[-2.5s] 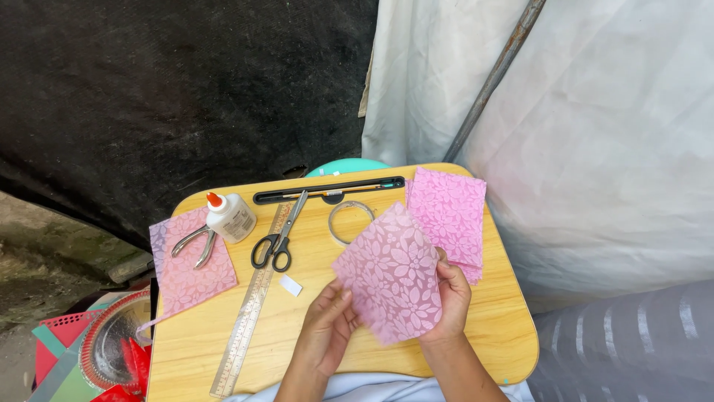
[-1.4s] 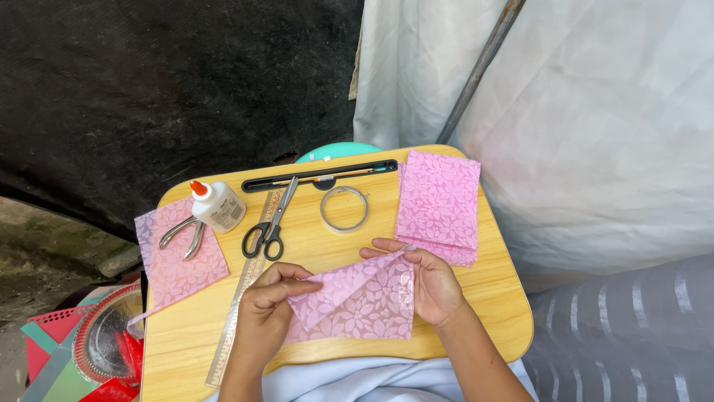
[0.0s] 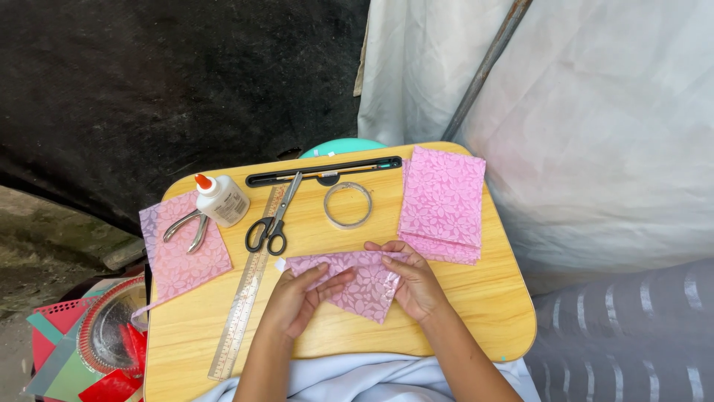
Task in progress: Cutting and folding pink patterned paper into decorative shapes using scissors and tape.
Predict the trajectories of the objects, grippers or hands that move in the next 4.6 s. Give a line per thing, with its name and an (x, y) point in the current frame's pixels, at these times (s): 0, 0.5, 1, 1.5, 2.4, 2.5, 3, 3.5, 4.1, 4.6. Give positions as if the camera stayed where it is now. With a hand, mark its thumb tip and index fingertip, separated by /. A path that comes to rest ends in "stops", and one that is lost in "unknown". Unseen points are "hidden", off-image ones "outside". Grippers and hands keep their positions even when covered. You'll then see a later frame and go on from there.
left hand: (329, 267)/(322, 277) (332, 269)/(328, 274) (332, 272)/(338, 277) (328, 274)/(334, 272) (342, 286)/(344, 278) (340, 286)/(347, 282) (339, 286)/(344, 277) (345, 281)/(350, 276) (344, 284)/(351, 281) (347, 288)/(350, 280)
right hand: (382, 260)/(387, 251) (401, 249)/(394, 239) (401, 249)/(402, 250) (397, 263)/(387, 251) (397, 261)/(393, 249) (399, 259)/(392, 249) (400, 259)/(392, 250) (396, 270)/(391, 250) stops

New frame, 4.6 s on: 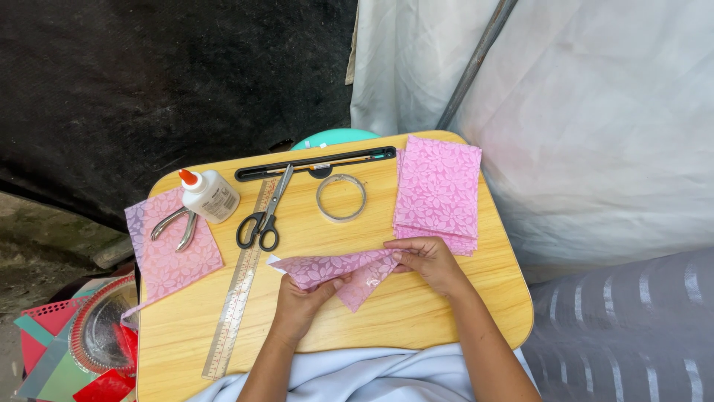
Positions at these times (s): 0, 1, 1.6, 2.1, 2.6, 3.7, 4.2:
left hand: (342, 282)/(344, 273) (346, 286)/(341, 276) (335, 293)/(339, 279) (334, 295)/(339, 282) (333, 283)/(336, 270) (333, 290)/(335, 276) (331, 276)/(336, 266)

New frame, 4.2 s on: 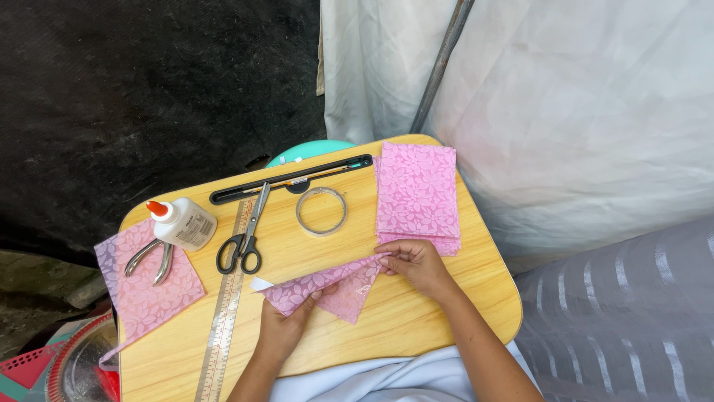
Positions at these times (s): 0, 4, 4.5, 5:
pink floral patterned paper sheet: (330, 284) (341, 307) stops

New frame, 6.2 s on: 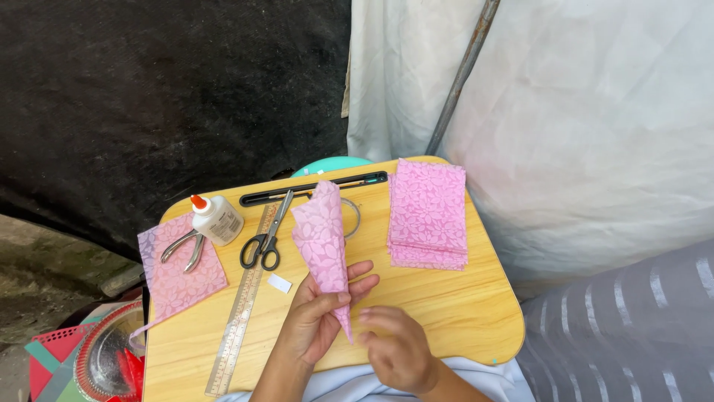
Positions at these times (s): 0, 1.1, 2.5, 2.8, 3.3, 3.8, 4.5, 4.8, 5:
pink floral patterned paper sheet: (325, 248) (307, 284) (361, 255) (367, 250) (366, 243) (368, 326) (354, 324) stops
left hand: (351, 297)/(354, 261) (334, 328)/(299, 231) (319, 292)/(319, 275) (354, 304)/(348, 285) (346, 288)/(344, 272) (337, 305)/(345, 283) (336, 301)/(344, 272) (339, 297)/(343, 270) (339, 295)/(342, 269)
right hand: (362, 342)/(356, 336) (389, 292)/(390, 289) (373, 306)/(374, 295) (364, 324)/(362, 312) (392, 289)/(413, 249) (389, 353)/(389, 353) (373, 367)/(382, 335) (375, 361)/(375, 354) (375, 359)/(374, 352)

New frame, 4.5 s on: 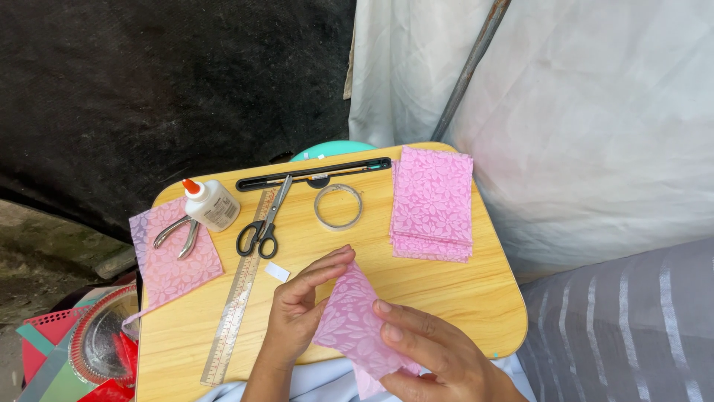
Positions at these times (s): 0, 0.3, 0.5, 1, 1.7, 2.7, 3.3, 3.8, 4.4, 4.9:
pink floral patterned paper sheet: (357, 325) (358, 322) (357, 322) (367, 325) (371, 255) (384, 335) (376, 333) (378, 333) stops
left hand: (338, 300)/(346, 270) (341, 295)/(346, 267) (341, 293)/(344, 266) (337, 293)/(344, 264) (334, 286)/(320, 250) (341, 295)/(351, 288) (332, 282)/(338, 279) (332, 282)/(335, 280) (329, 276)/(331, 280) (329, 263)/(335, 273)
right hand: (376, 370)/(386, 340) (379, 364)/(379, 359) (378, 363)/(378, 356) (395, 361)/(391, 350) (415, 257)/(428, 267) (353, 302)/(345, 326) (344, 315)/(350, 308) (343, 280)/(338, 302) (339, 287)/(338, 303) (337, 279)/(340, 295)

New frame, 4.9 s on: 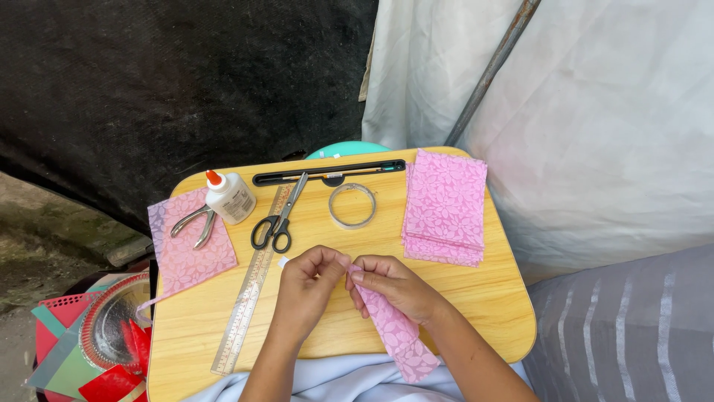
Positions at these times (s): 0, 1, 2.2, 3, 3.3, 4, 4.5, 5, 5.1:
pink floral patterned paper sheet: (394, 328) (374, 305) (372, 311) (371, 324) (373, 310) (373, 317) (375, 289) (376, 283) (377, 283)
left hand: (342, 258)/(347, 268) (335, 233)/(334, 244) (338, 238)/(340, 245) (318, 223)/(323, 226) (331, 247)/(340, 244) (343, 250)/(345, 259) (368, 304)/(361, 300) (360, 307)/(354, 302) (360, 309)/(355, 303)
right hand: (350, 274)/(352, 290) (345, 281)/(340, 259) (351, 286)/(346, 272) (352, 307)/(350, 285) (360, 299)/(361, 272) (360, 317)/(358, 277) (380, 275)/(377, 234) (410, 227)/(393, 230) (411, 225)/(394, 231)

